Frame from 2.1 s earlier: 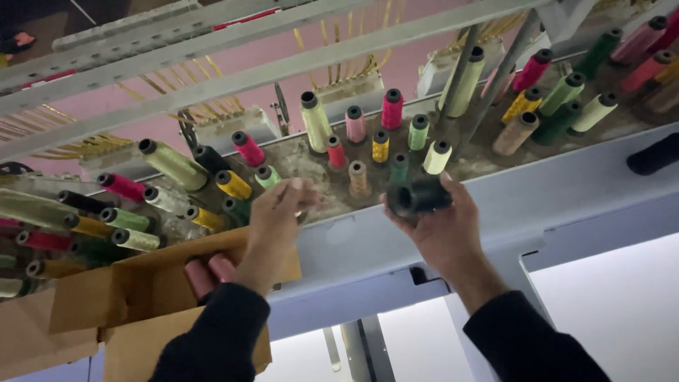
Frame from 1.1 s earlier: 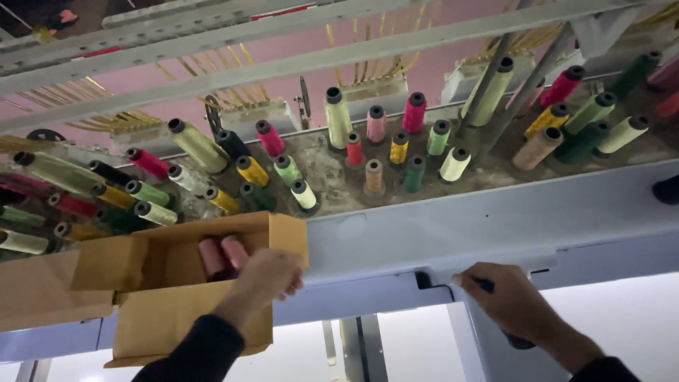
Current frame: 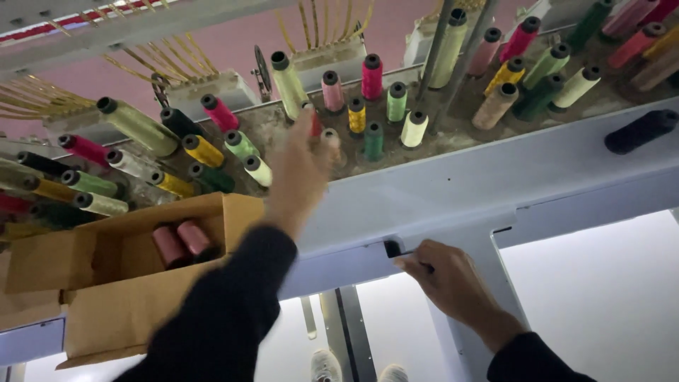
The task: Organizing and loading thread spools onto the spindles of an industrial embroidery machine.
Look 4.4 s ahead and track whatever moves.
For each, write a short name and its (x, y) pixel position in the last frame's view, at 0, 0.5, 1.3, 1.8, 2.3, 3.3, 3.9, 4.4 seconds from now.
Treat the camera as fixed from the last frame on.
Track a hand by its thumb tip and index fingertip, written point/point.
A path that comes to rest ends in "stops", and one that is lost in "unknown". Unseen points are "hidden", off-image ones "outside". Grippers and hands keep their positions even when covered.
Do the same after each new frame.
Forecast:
black thread spool: (429, 268) (396, 251) (418, 190) stops
pink thread spool: (196, 239) (196, 239) (188, 231) (183, 226) (124, 192) (108, 257) (15, 169) (14, 199)
black thread spool: (180, 122) (180, 122) (180, 122) (180, 122) (180, 122) (180, 122) (180, 122) (177, 137)
left hand: (326, 142)/(327, 119) (369, 239)/(362, 223) (168, 219)/(176, 211) (98, 246)/(100, 214) (79, 227)/(78, 257) (114, 248)/(99, 263) (25, 163)/(42, 175) (34, 207)/(41, 194)
right hand: (399, 259)/(418, 273) (371, 240)/(400, 251) (243, 232)/(247, 228) (184, 239)/(192, 218) (146, 190)/(129, 191) (128, 285)/(157, 249) (167, 232)/(174, 242) (171, 142)/(168, 125)

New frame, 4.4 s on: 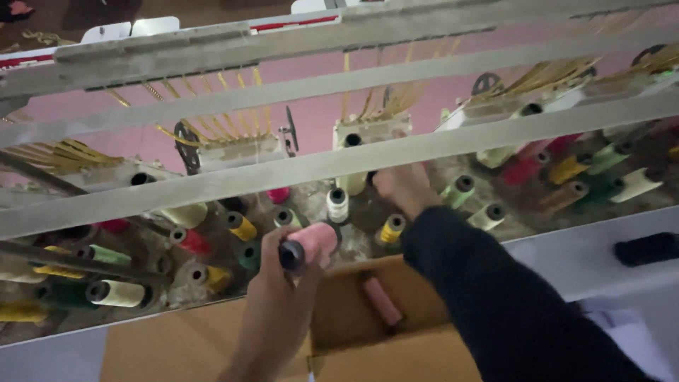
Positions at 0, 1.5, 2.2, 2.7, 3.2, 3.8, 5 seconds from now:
pink thread spool: (310, 246) (392, 175) stops
black thread spool: (373, 178) (407, 329) outside (510, 240) (360, 171) (382, 189) (516, 292)
left hand: (322, 256)/(300, 239) (377, 229)/(394, 243) (393, 261)/(409, 276) (330, 216)/(340, 229) (351, 219)/(357, 210) (381, 226)/(396, 215) (298, 230)/(298, 223)
right hand: (379, 184)/(369, 165) (415, 292)/(392, 304) outside/(389, 379) (531, 239)/(498, 230) (357, 180)/(388, 147) (384, 197)/(396, 178) (490, 257)/(480, 258)

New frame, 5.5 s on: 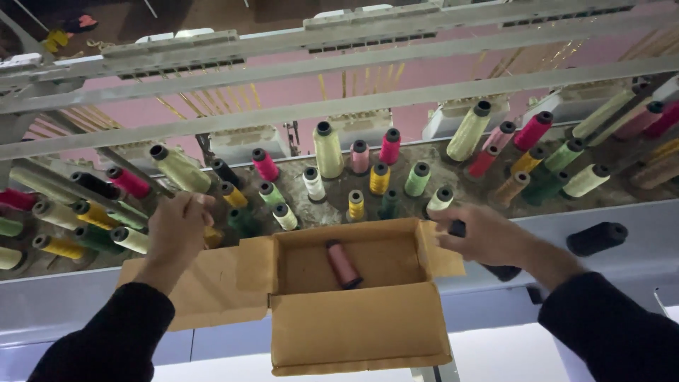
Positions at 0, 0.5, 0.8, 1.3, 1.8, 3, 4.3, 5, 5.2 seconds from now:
pink thread spool: (343, 264) (343, 264) (343, 264) (343, 264) hidden (343, 250) (399, 228) (222, 244) (159, 246)
black thread spool: (484, 251) (460, 281) (408, 286) (395, 301) (409, 274) (481, 244) stops
left hand: (201, 196)/(212, 204) (268, 229)/(262, 238) (349, 185)/(336, 183) (350, 150)/(358, 156) (379, 221)/(363, 241) (354, 265)/(356, 260) (299, 290)/(296, 277) (208, 224)/(237, 248) (130, 230)/(203, 228)
right hand: (432, 239)/(432, 221) (420, 268)/(418, 258) (383, 285)/(400, 293) (378, 297)/(397, 307) (384, 232)/(387, 257) (437, 248)/(439, 242) (419, 218)/(376, 228) (314, 332)/(340, 339) (286, 334)/(302, 339)

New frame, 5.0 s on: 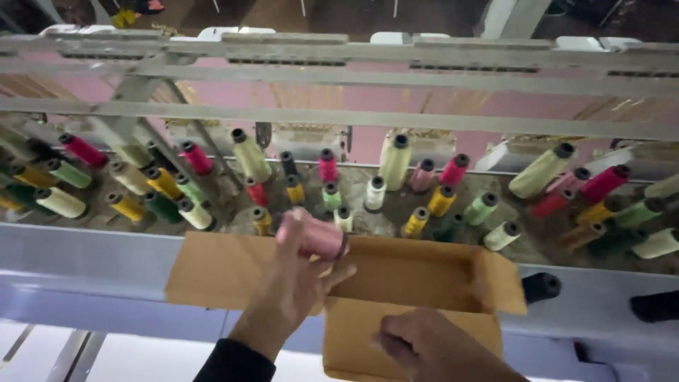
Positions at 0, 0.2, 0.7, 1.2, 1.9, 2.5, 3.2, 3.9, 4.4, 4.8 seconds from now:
pink thread spool: (313, 236) (254, 226) (161, 206) (151, 210) (234, 197) (278, 165) stops
thin black thread spool: (289, 163) (289, 163) (289, 163) (289, 163) (256, 202) (252, 238) (237, 269) (207, 154) (215, 158) (263, 214)
left hand: (298, 213)/(320, 242) (231, 205)/(287, 217) (169, 201)/(186, 198) (150, 185)/(135, 233) (233, 200)/(245, 181) (258, 197)/(268, 206) (199, 186)/(205, 196) (195, 178)/(208, 183) (200, 180)/(218, 178) (191, 166)/(208, 170)
right hand: (375, 341)/(401, 354) (344, 338)/(361, 347) (231, 274)/(235, 285) (258, 212)/(258, 207) (263, 188)/(274, 184) (255, 229)/(252, 224) (269, 259)/(271, 258) (202, 168)/(232, 137) (194, 164)/(216, 158) (279, 202)/(292, 199)

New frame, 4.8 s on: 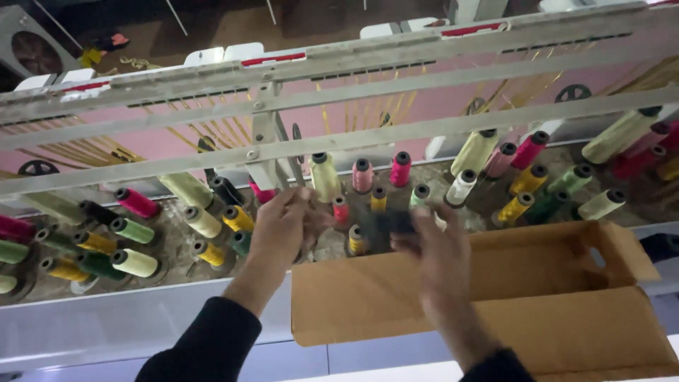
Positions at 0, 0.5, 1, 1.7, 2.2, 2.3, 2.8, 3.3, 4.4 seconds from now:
thin black thread spool: (395, 226) (504, 277) (545, 314) (513, 371) (497, 332) (495, 309) (534, 297) (535, 246) (386, 271)
brown cardboard box: (371, 297) (371, 297) (371, 297) (371, 297) (371, 297) (371, 297) (371, 297) (367, 291) (162, 339)
left hand: (308, 191)/(322, 192) (265, 190)/(284, 196) (304, 255)/(300, 262) (370, 144)/(378, 144) (409, 251)/(422, 250) (461, 282)/(466, 288) (395, 257)/(381, 249) (349, 342)/(372, 268) (114, 376)/(150, 328)
right hand: (415, 211)/(417, 206) (466, 260)/(443, 231) (507, 308)/(519, 318) (467, 360)/(499, 377) (456, 326)/(473, 343) (453, 301)/(466, 324) (479, 288)/(502, 288) (438, 298)/(443, 278) (283, 295)/(287, 290)

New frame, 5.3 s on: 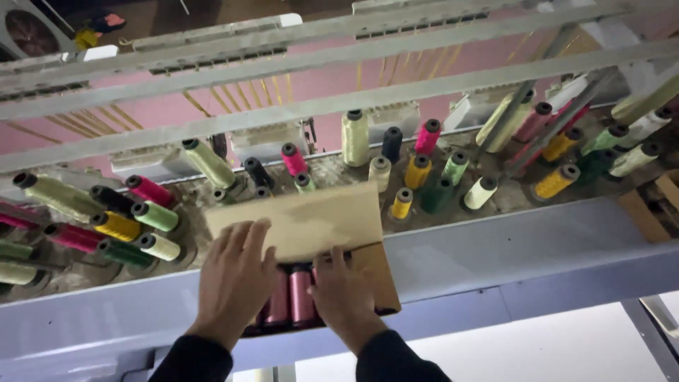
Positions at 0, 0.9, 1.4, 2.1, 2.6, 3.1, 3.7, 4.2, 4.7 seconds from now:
pink thread spool: (321, 281) (388, 272) (427, 253) (384, 228) (299, 169) (311, 243) (375, 144) (399, 143) (411, 137)
black thread spool: (392, 144) (392, 144) (392, 144) (392, 144) (392, 144) (381, 149) (440, 206) (444, 251) (406, 265)
left hand: (271, 248)/(269, 226) (333, 237)/(336, 250) (304, 283)/(303, 262) (401, 225)/(397, 248) (288, 156)/(308, 188) (310, 223)/(316, 216) (380, 153)/(378, 157) (393, 153)/(397, 146) (374, 154)/(382, 158)
right hand: (311, 290)/(319, 261) (415, 241)/(390, 259) (450, 234)/(411, 214) (374, 242)/(373, 245) (389, 284)/(393, 290) (388, 143)/(384, 140) (440, 201)/(463, 179) (462, 232)/(424, 232) (421, 273)/(413, 251)

